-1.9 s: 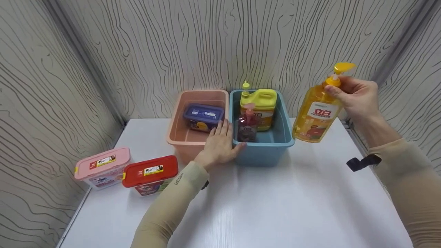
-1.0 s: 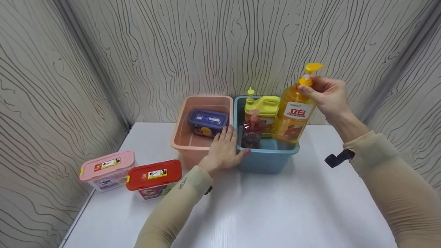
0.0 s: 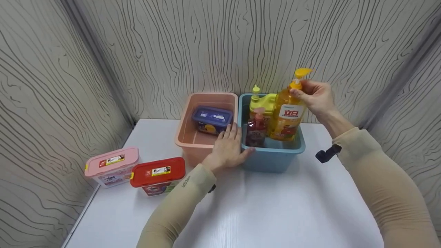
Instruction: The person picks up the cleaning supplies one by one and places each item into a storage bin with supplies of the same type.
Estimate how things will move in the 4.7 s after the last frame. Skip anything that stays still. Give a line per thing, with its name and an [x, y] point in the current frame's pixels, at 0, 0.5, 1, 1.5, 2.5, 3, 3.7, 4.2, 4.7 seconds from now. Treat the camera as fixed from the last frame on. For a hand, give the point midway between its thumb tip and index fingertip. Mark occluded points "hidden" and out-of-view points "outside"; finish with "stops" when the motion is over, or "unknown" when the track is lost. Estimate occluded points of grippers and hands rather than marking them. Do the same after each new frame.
orange dish soap pump bottle: [288, 113] [288, 116] [286, 120] [284, 124] [282, 131] [281, 131] stops
right hand: [296, 92] [294, 95] [292, 100] [290, 106] [287, 116] [287, 118] [286, 119] stops

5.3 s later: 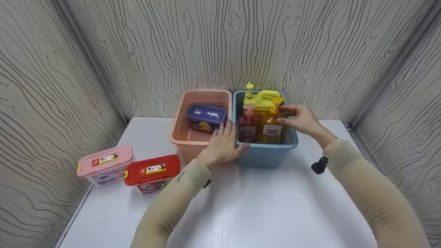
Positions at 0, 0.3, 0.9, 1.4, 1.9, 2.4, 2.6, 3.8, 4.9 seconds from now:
left hand: [247, 139] [246, 140] [245, 144] [235, 144] [225, 144] [211, 141] [205, 143] [173, 160] [160, 180]
right hand: [283, 121] [282, 124] [273, 133] [262, 139] [251, 147] [242, 144] [238, 142] [230, 141] [226, 137]

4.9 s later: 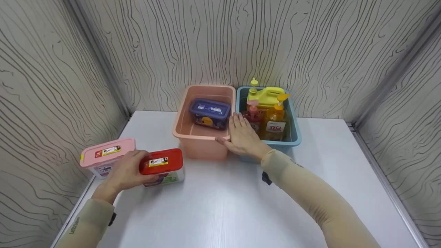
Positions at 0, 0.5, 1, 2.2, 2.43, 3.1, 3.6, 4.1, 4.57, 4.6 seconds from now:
detergent box with red lid: [160, 168] [160, 166] [164, 166] [166, 170] [166, 170] [166, 169] [167, 169] [171, 167] [174, 160] [174, 160]
left hand: [162, 173] [160, 173] [161, 174] [168, 177] [168, 176] [169, 177] [171, 175] [172, 174] [174, 167] [174, 166]

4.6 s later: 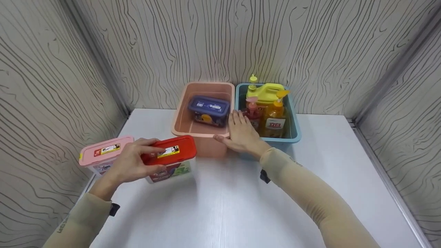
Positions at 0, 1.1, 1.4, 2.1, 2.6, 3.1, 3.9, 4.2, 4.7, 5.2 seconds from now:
detergent box with red lid: [170, 159] [170, 136] [176, 130] [185, 118] [190, 113] [198, 111] [202, 112] [203, 113] [204, 116] [206, 117]
left hand: [173, 164] [171, 138] [176, 132] [187, 120] [192, 115] [199, 112] [204, 114] [205, 116] [206, 118] [207, 120]

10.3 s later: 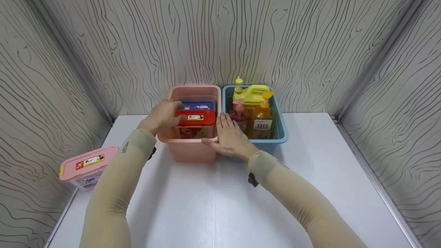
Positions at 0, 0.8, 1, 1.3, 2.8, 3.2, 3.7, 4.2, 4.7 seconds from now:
detergent box with pink lid: [88, 167] [88, 167] [88, 167] [88, 167] [96, 168] [98, 167] [102, 168] [106, 167] [109, 165]
left hand: [190, 119] [143, 126] [133, 131] [126, 135] [107, 166] [103, 167] [106, 166] [107, 164] [110, 163]

